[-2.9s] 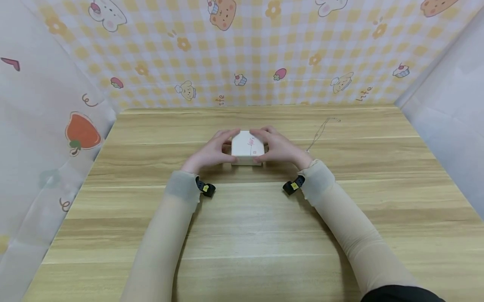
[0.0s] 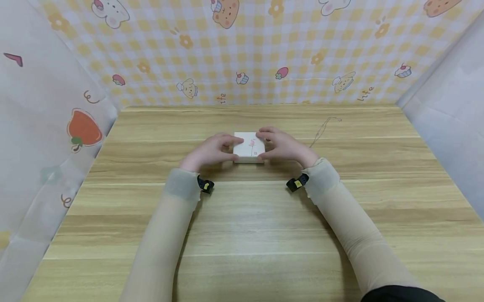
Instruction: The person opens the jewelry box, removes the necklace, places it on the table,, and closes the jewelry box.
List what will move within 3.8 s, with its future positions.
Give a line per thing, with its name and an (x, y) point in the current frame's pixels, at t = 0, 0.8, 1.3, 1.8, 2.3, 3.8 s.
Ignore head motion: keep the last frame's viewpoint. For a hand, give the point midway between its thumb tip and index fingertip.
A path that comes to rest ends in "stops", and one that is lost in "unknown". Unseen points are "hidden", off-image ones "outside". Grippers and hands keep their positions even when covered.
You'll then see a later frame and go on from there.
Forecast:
left hand: (238, 149) (238, 150) (239, 150) (239, 150) (233, 132) (198, 136)

